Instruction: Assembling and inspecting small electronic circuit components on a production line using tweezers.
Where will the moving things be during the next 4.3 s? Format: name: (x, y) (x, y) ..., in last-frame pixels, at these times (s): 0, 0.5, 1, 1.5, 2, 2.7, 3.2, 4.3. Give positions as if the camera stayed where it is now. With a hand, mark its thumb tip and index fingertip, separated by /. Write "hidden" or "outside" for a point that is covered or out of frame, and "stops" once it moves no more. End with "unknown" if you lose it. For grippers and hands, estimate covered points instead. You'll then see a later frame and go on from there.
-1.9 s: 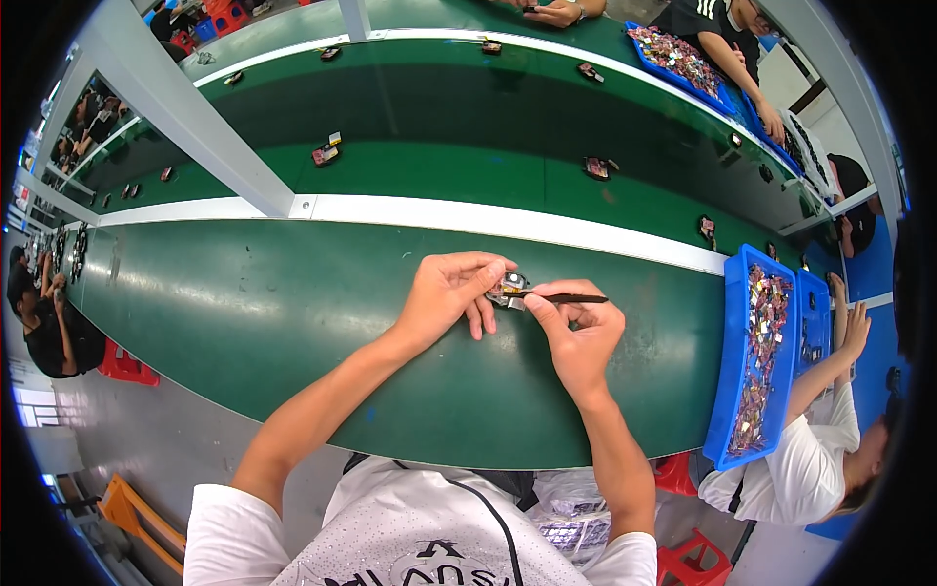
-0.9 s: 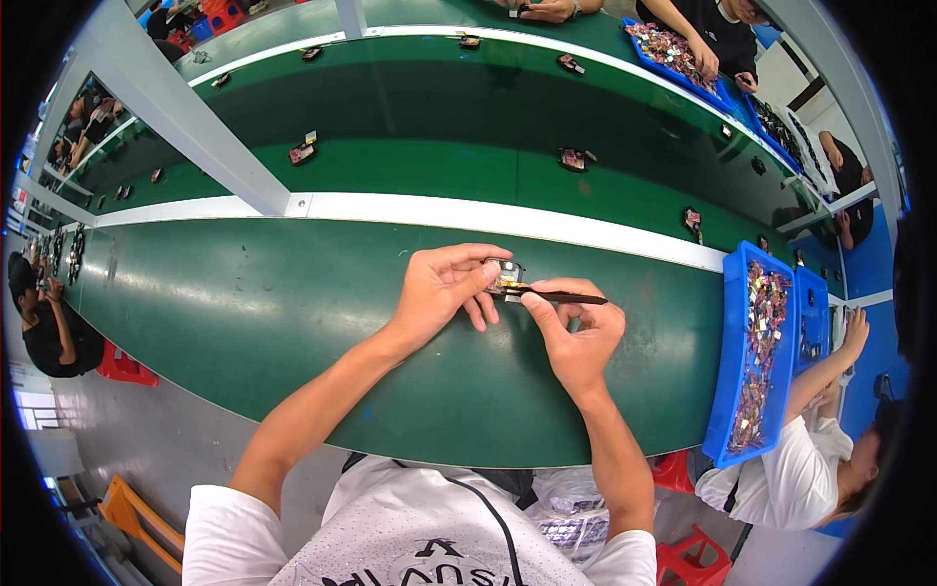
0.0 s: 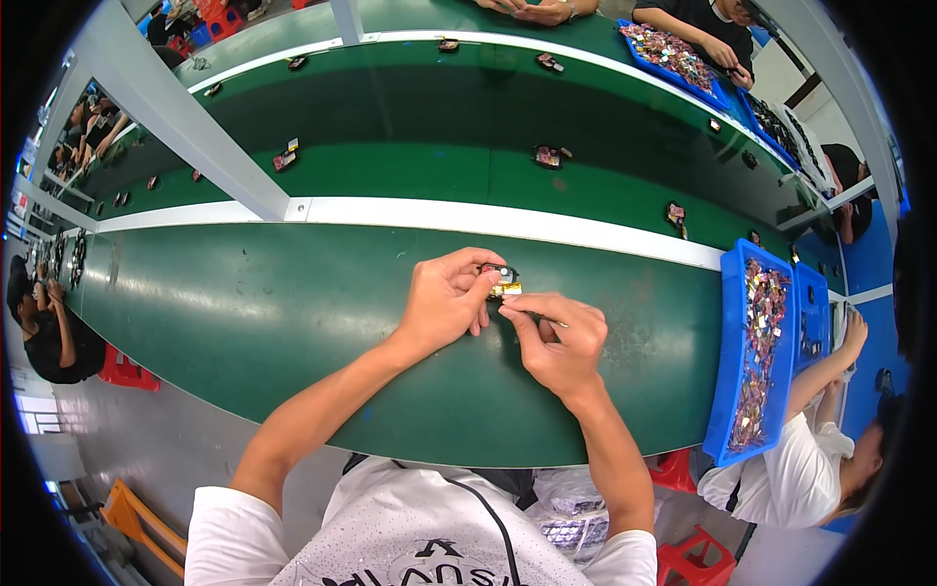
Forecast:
black tweezers: (539, 314) (544, 319) (518, 326) (529, 322) (545, 292) (541, 285) (539, 286) (550, 284)
small black circuit module with battery: (501, 281) (373, 137) (294, 141) stops
small black circuit module with battery: (549, 155) (549, 155) (524, 150) (497, 212) (486, 272) (488, 277) (489, 280) (496, 277)
left hand: (494, 271)/(500, 263) (363, 120)/(358, 117) (517, 137)/(507, 133) (491, 203)/(480, 206) (478, 265)/(476, 264) (479, 272)/(480, 266) (479, 275)/(483, 267) (488, 269)/(493, 265)
right hand: (513, 304)/(515, 300) (527, 314)/(534, 310) (499, 319)/(508, 312) (510, 319)/(517, 311) (521, 292)/(525, 289) (514, 289)/(522, 278) (516, 290)/(522, 281) (522, 289)/(529, 281)

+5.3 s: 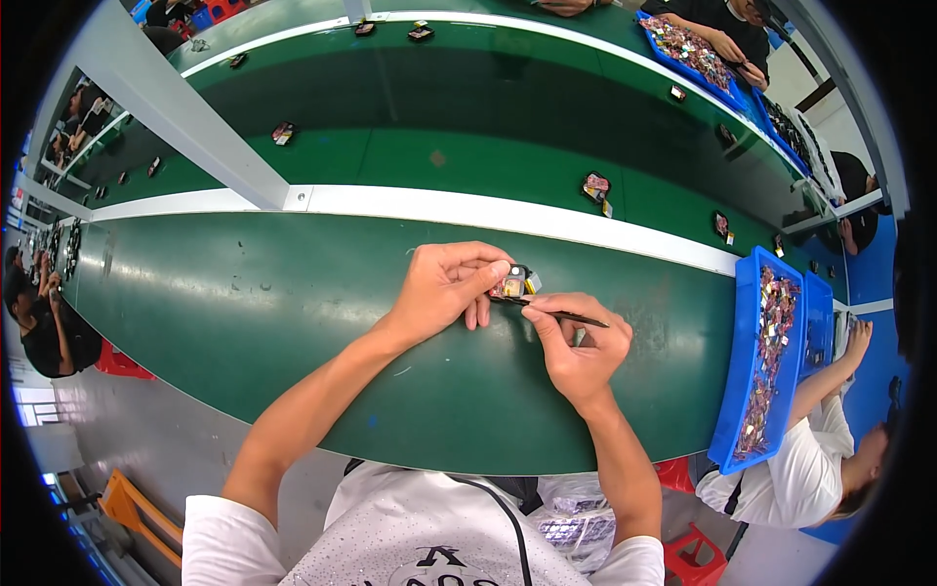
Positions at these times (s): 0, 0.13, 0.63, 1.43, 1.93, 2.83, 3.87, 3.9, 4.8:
black tweezers: (564, 314) (564, 314) (561, 310) (567, 338) (566, 342) (618, 349) (599, 311) (594, 309) (570, 302)
small black circuit module with battery: (512, 283) (513, 285) (514, 289) (572, 273) (596, 291) (480, 73) (325, 122) stops
small black circuit module with battery: (596, 186) (596, 186) (596, 186) (596, 186) (596, 186) (596, 186) (506, 282) (508, 284) (514, 290)
left hand: (501, 266)/(512, 267) (501, 267)/(511, 270) (502, 267)/(512, 273) (527, 285)/(535, 274) (530, 289)/(537, 278) (474, 108)/(457, 92) (495, 252)/(490, 257) (496, 257)/(495, 260) (507, 276)/(509, 271)
right hand: (532, 305)/(539, 302) (530, 306)/(538, 304) (531, 307)/(541, 300) (547, 322)/(546, 323) (552, 328)/(551, 329) (599, 339)/(612, 340) (569, 313)/(578, 304) (565, 311)/(574, 303) (547, 302)/(555, 294)

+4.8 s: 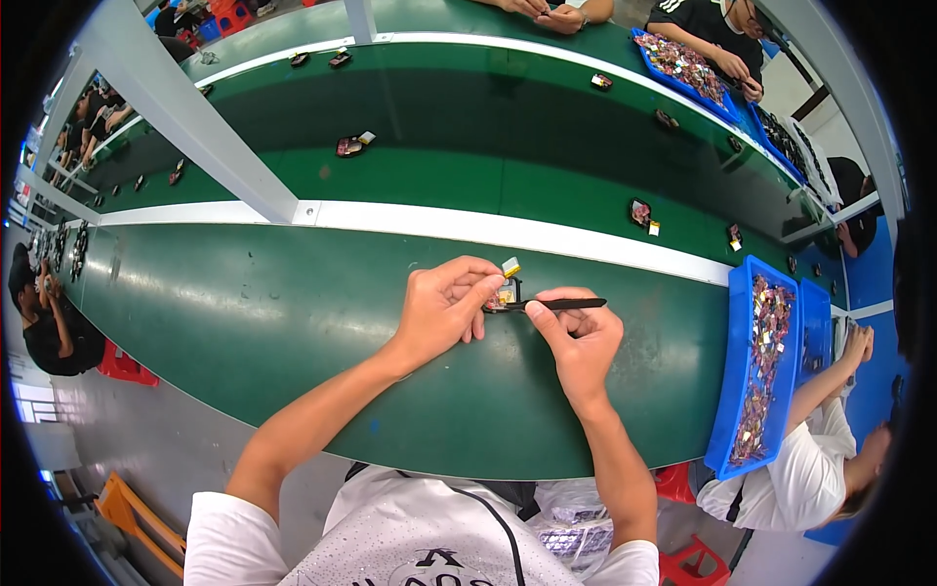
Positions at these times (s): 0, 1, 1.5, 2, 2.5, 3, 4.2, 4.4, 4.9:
black tweezers: (555, 305) (563, 299) (563, 302) (568, 306) (558, 321) (555, 320) (520, 351) (524, 353) (578, 329)
small black circuit module with battery: (502, 293) (506, 294) (504, 297) (508, 294) (506, 296) (506, 295) (504, 297) (503, 298) (424, 172)
left hand: (497, 282)/(500, 278) (497, 283)/(502, 278) (499, 284)/(502, 282) (496, 283)/(509, 277) (493, 282)/(510, 277) (494, 287)/(509, 276) (499, 302)/(509, 280) (502, 303)/(511, 286) (439, 180)/(439, 173)
right hand: (533, 304)/(541, 298) (540, 304)/(542, 294) (534, 305)/(540, 297) (540, 307)/(547, 301) (526, 313)/(535, 311) (526, 313)/(534, 311) (524, 358)/(511, 338) (525, 357)/(513, 338) (559, 319)/(569, 318)

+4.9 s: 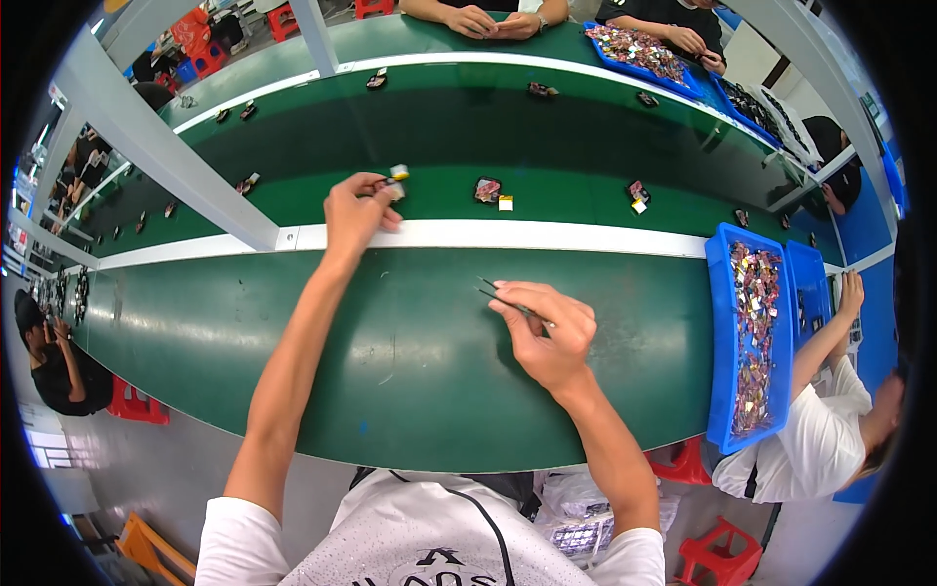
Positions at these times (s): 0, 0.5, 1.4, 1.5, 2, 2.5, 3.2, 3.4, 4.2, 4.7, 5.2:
black tweezers: (517, 306) (507, 324) (493, 295) (493, 290) (482, 287) (488, 285) (499, 282) (497, 293) (488, 304) (489, 293) (482, 307)
small black circuit module with battery: (387, 188) (332, 190) stops
small black circuit module with battery: (488, 190) (476, 191) (420, 272) (423, 275) (419, 282) (421, 286) (425, 282) (430, 283) (420, 275) stops
left hand: (389, 191)/(390, 185) (480, 187)/(482, 167) (427, 257)/(422, 259) (427, 264)/(423, 265) (433, 274)/(428, 273) (435, 282)/(432, 276) (432, 279)/(443, 271) stops
right hand: (499, 300)/(505, 296) (494, 316)/(498, 313) (470, 301)/(476, 295) (470, 296)/(476, 290) (464, 291)/(469, 283) (467, 290)/(472, 283) (473, 289)/(480, 279) (470, 294)/(478, 289) (461, 298)/(467, 295) (467, 293)/(472, 288) (459, 303)/(459, 299)

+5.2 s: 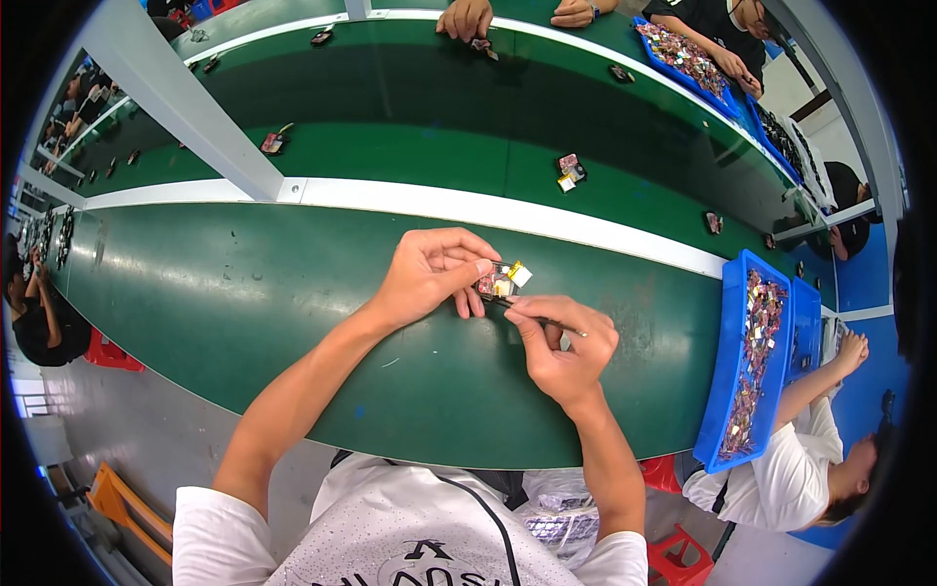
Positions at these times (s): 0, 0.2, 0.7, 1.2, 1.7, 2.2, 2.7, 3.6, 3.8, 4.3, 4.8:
black tweezers: (545, 319) (536, 331) (530, 348) (568, 322) (556, 332) (564, 334) (587, 300) (578, 293) stops
small black circuit module with battery: (498, 283) (506, 284) (507, 305) (420, 126) (335, 119) stops
small black circuit module with battery: (571, 170) (571, 170) (571, 170) (571, 170) (573, 172) (587, 202) (531, 296) (533, 285) (533, 281) (537, 281) (542, 286)
left hand: (486, 265)/(496, 262) (494, 274)/(503, 265) (500, 289)/(503, 277) (410, 129)/(401, 119) (539, 147)/(534, 141) (531, 175)/(524, 175) (510, 270)/(502, 267) stops
right hand: (515, 309)/(520, 306) (516, 312)/(514, 315) (517, 325)/(513, 330) (549, 313)/(560, 313) (539, 323)/(548, 321) (544, 328)/(555, 324) (556, 299)/(565, 289) (549, 292)/(554, 283) stops

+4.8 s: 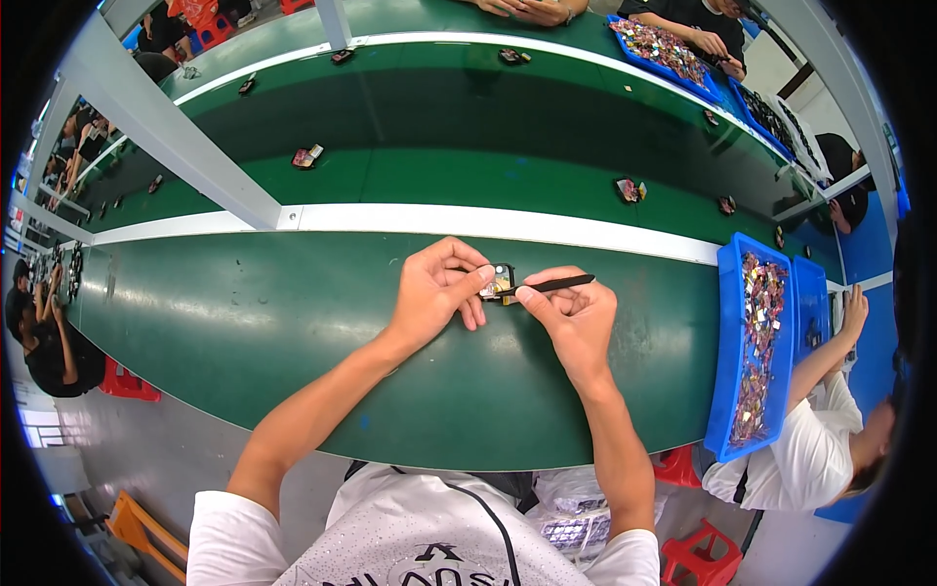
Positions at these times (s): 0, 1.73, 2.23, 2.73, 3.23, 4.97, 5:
black tweezers: (553, 284) (548, 304) (543, 311) (548, 300) (537, 315) (467, 379) (469, 380)
small black circuit module with battery: (498, 283) (494, 289) (491, 286) (491, 284) (495, 284) (393, 344) (395, 345)
left hand: (488, 270)/(483, 268) (484, 266)/(499, 270) (481, 267)/(496, 267) (481, 267)/(495, 265) (485, 270)/(496, 264) (433, 318)/(434, 312) (434, 318)/(434, 312)
right hand: (523, 290)/(530, 281) (517, 299)/(523, 295) (508, 302)/(516, 297) (517, 297)/(524, 293) (510, 308)/(514, 302) (456, 361)/(451, 366) (456, 360)/(451, 364)

